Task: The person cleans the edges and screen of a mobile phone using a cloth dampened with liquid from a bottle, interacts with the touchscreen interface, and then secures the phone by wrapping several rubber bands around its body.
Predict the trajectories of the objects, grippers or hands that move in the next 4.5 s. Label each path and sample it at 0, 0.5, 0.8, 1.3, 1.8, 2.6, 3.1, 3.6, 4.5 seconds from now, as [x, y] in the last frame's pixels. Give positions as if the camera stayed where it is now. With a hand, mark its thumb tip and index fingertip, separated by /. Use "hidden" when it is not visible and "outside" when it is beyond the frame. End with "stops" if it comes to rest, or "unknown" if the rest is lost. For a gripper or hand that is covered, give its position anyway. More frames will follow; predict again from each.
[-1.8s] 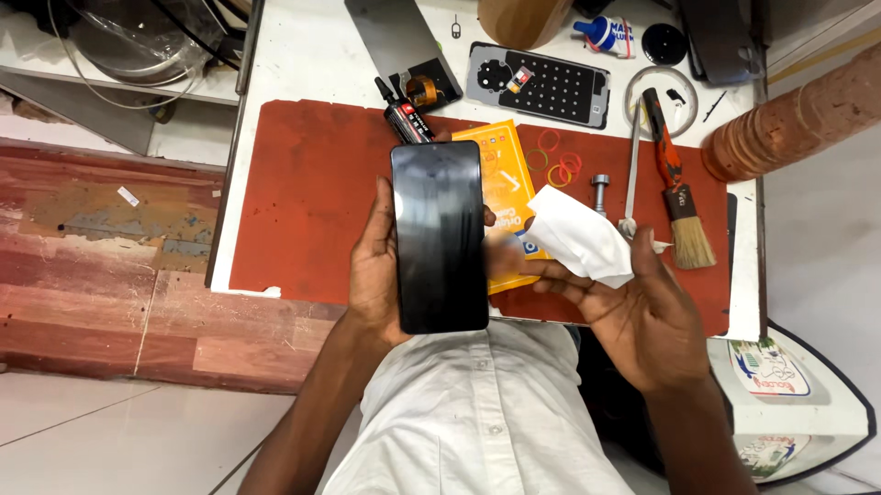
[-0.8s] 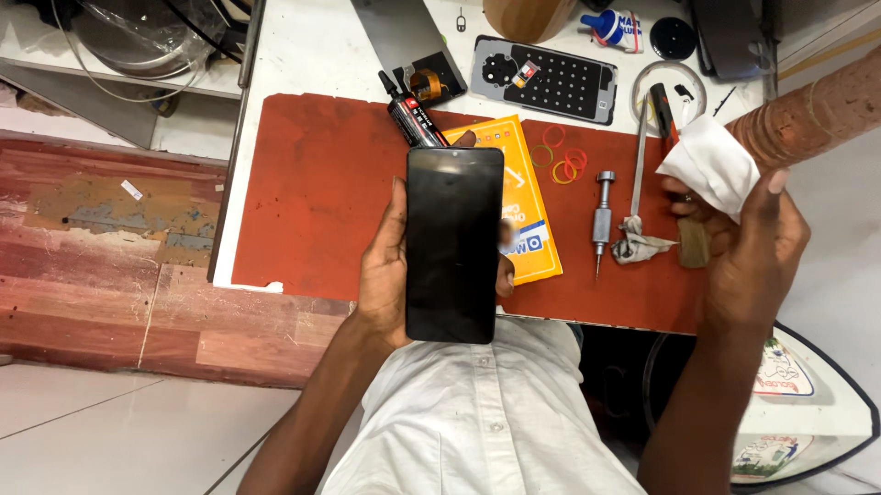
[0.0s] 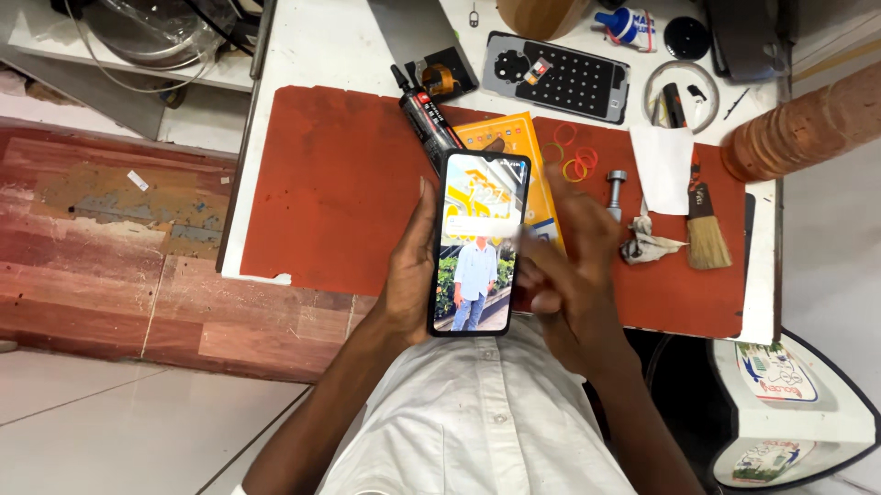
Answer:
left hand: [416, 179]/[509, 194] [406, 171]/[522, 209] [404, 172]/[509, 193] [401, 171]/[506, 182] [407, 173]/[508, 185] [409, 174]/[507, 182] [409, 169]/[509, 183] [424, 175]/[519, 207] [433, 185]/[502, 183]
right hand: [535, 289]/[505, 239] [540, 362]/[493, 279] [537, 381]/[485, 298] [530, 362]/[484, 280] [477, 389]/[462, 278] [478, 410]/[478, 294] [499, 420]/[482, 316] [569, 309]/[539, 243] [586, 173]/[599, 163]

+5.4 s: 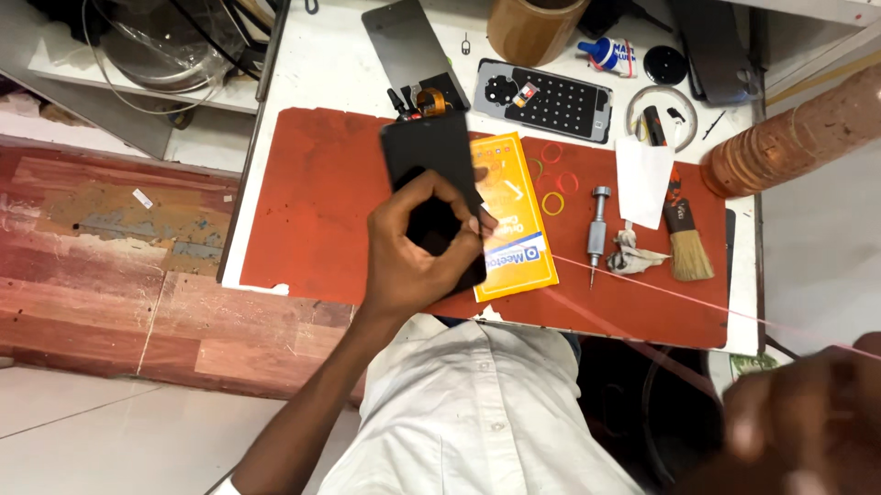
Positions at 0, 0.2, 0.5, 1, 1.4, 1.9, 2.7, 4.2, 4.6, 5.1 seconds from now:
black smartphone: [435, 199] [469, 229] [510, 258] [517, 295] [504, 266] [485, 239] [497, 285] [458, 255] [464, 219] [491, 214]
pink-red rubber band: [633, 309] [563, 283] [653, 258] [573, 279] [545, 267] [519, 237] [520, 293] [485, 254] [492, 197] [519, 201]
yellow rubber band: [552, 203] [552, 203] [552, 203] [552, 203] [552, 203] [552, 203] hidden [550, 192] [519, 234] [640, 264]
left hand: [479, 220]/[473, 215] [499, 245]/[466, 165] [527, 277]/[511, 215] [533, 327]/[553, 279] [524, 278]/[540, 240] [505, 222]/[525, 202] [524, 265]/[523, 217] [477, 223]/[424, 166] [505, 228]/[497, 226] [511, 226]/[504, 239]
right hand: [666, 345]/[641, 271] [652, 336]/[659, 229] [593, 322]/[659, 157] [534, 353]/[511, 223] [516, 359]/[505, 325] [551, 336]/[518, 297] [589, 220]/[570, 185] [569, 202]/[573, 185] [553, 249]/[533, 239] [670, 292]/[660, 204]

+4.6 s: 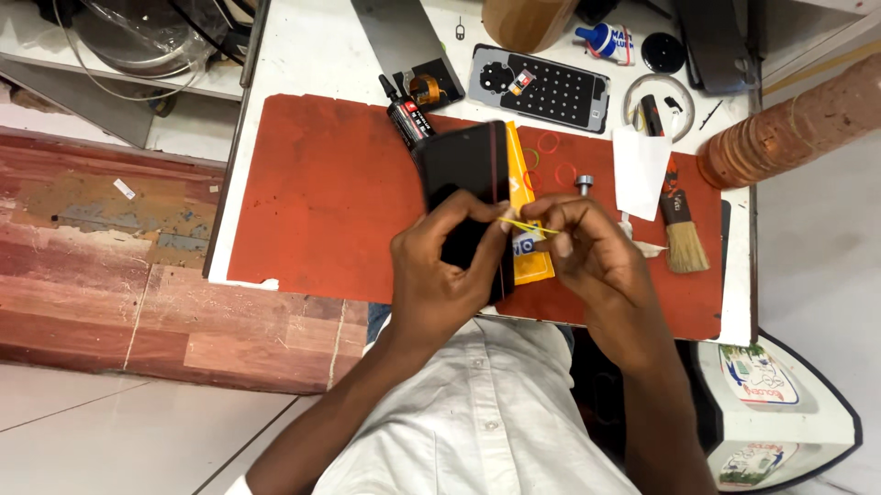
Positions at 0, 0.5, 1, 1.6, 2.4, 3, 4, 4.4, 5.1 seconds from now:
black smartphone: [465, 209] [493, 204] [418, 197] [546, 276] [536, 334] [507, 288] [547, 348] [551, 369] [502, 255]
pink-red rubber band: [494, 186] [523, 190] [426, 176] [543, 271] [530, 417] [462, 319] [539, 398] [537, 440] [452, 249]
yellow rubber band: [526, 226] [661, 259] [536, 271] [675, 254] [772, 356] [706, 348] [640, 320] [630, 344] [564, 262]
left hand: [507, 218]/[498, 216] [514, 216]/[507, 229] [426, 193]/[380, 169] [498, 334]/[487, 183] [571, 337]/[645, 346] [532, 345]/[576, 321] [544, 350]/[609, 347] [573, 370]/[647, 379] [547, 286]/[567, 236]
right hand: [556, 240]/[534, 229] [678, 285]/[668, 195] [523, 289]/[510, 220] [610, 265]/[660, 187] [660, 415]/[714, 269] [632, 345]/[646, 320] [562, 380]/[561, 303] [578, 370]/[537, 270] [546, 354]/[540, 324]

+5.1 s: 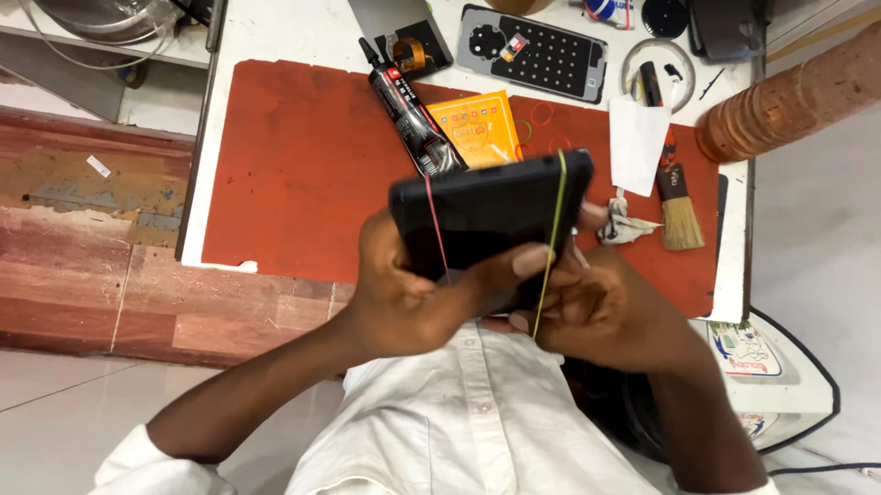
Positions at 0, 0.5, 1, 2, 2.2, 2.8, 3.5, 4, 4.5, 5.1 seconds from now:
black smartphone: [489, 234] [476, 211] [460, 194] [495, 272] [501, 250] [443, 233] [474, 255] [473, 252] [485, 258] [484, 269]
pink-red rubber band: [436, 227] [447, 200] [428, 188] [472, 241] [470, 232] [479, 228] [503, 205] [492, 176] [511, 207] [530, 266]
yellow rubber band: [553, 241] [516, 214] [502, 194] [520, 282] [524, 266] [428, 233] [468, 255] [473, 232] [480, 256] [472, 266]
left hand: [535, 264]/[557, 211] [513, 174]/[516, 149] [494, 163]/[494, 144] [544, 252]/[530, 245] [539, 255]/[531, 232] [385, 124]/[484, 96] [433, 180]/[528, 155] [458, 169]/[519, 141] [459, 160]/[522, 158] [462, 154]/[565, 175]
right hand: [533, 336]/[528, 306] [528, 332]/[485, 280] [580, 234]/[553, 217] [557, 232]/[568, 197] [561, 248]/[569, 199] [459, 339]/[481, 281] [463, 321]/[499, 231] [458, 324]/[460, 274] [464, 323]/[471, 237] [489, 269]/[488, 210]

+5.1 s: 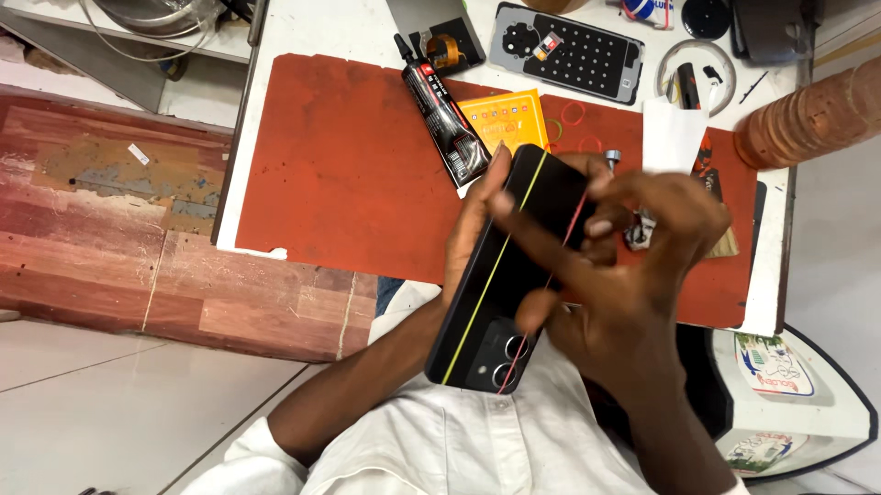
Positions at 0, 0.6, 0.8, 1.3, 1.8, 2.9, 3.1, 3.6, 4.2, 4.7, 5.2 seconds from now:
black smartphone: [507, 268] [469, 245] [462, 239] [466, 212] [451, 194] [481, 211] [482, 212] [454, 214] [524, 277] [518, 268] [533, 263]
pink-red rubber band: [553, 268] [502, 255] [495, 245] [446, 253] [485, 194] [513, 219] [515, 219] [495, 210] [589, 252] [534, 227] [519, 237]
yellow rubber band: [494, 265] [436, 237] [428, 235] [463, 219] [426, 191] [450, 207] [451, 207] [435, 217] [552, 309] [538, 287] [535, 252]
pink-red rubber band: [554, 156] [554, 156] [554, 156] [554, 156] hidden [583, 179] [583, 187] [644, 254] [632, 309] [567, 280] [626, 262]
left hand: [490, 152]/[594, 177] [431, 111]/[554, 107] [422, 109]/[525, 64] [451, 126]/[436, 93] [433, 193]/[531, 150] [445, 225]/[547, 153] [449, 218]/[557, 160] [442, 276]/[523, 233] [521, 307]/[599, 204] [530, 321]/[559, 181] [572, 296]/[548, 162]
right hand: [512, 269]/[513, 209] [613, 238]/[609, 238] [545, 274]/[536, 267] [463, 321]/[489, 261] [579, 172]/[587, 152] [598, 192]/[598, 183] [606, 193]/[604, 188] [835, 248]/[777, 280] [640, 380]/[610, 209] [604, 396]/[579, 372] [817, 348]/outside

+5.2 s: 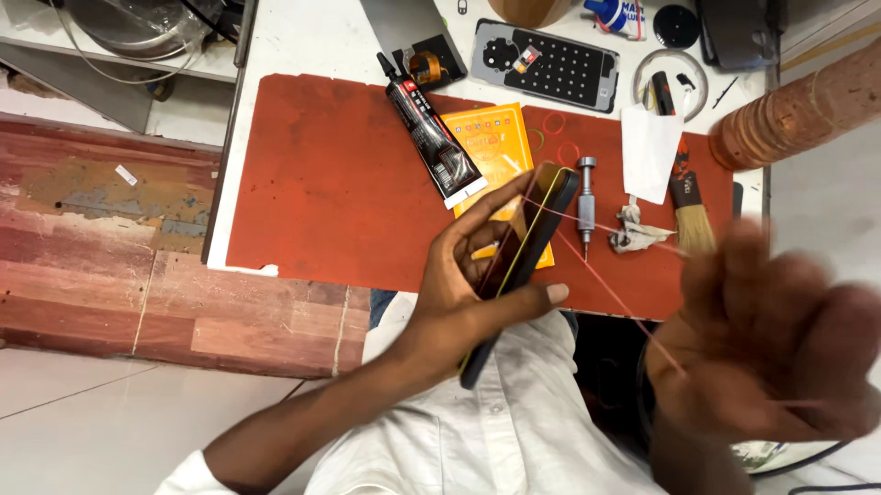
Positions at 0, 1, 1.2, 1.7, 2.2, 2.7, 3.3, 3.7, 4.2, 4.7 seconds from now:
black smartphone: [518, 272] [479, 286] [470, 267] [467, 264] [456, 240] [454, 267] [451, 240] [414, 217] [404, 192] [478, 156]
pink-red rubber band: [504, 247] [534, 267] [525, 233] [512, 231] [472, 201] [481, 209] [494, 222] [452, 198] [431, 181] [452, 183]
yellow rubber band: [519, 261] [507, 313] [484, 293] [475, 290] [470, 262] [447, 266] [439, 241] [387, 211] [399, 195] [495, 142]
pink-red rubber band: [606, 268] [533, 289] [519, 263] [507, 258] [488, 225] [505, 223] [478, 192] [421, 159] [385, 131] [427, 111]
pink-red rubber band: [567, 154] [567, 154] [567, 154] [567, 154] [556, 172] [544, 191] [550, 191] [546, 223] [600, 274] [581, 219]
left hand: [556, 303]/[529, 174] [490, 305]/[539, 235] [465, 313]/[520, 205] [459, 314]/[499, 205] [467, 291]/[459, 167] [463, 322]/[512, 214] [454, 252]/[532, 206] [384, 220]/[485, 178] [413, 160]/[440, 129] [464, 198]/[404, 127]
right hand: [787, 345]/[866, 255] [562, 336]/[551, 287] [592, 229]/[583, 216] [505, 305]/[532, 216] [556, 169]/[573, 149] [546, 198]/[540, 185] [563, 202]/[558, 194] [643, 254]/[629, 243] [552, 293]/[588, 180] [552, 223]/[558, 184]

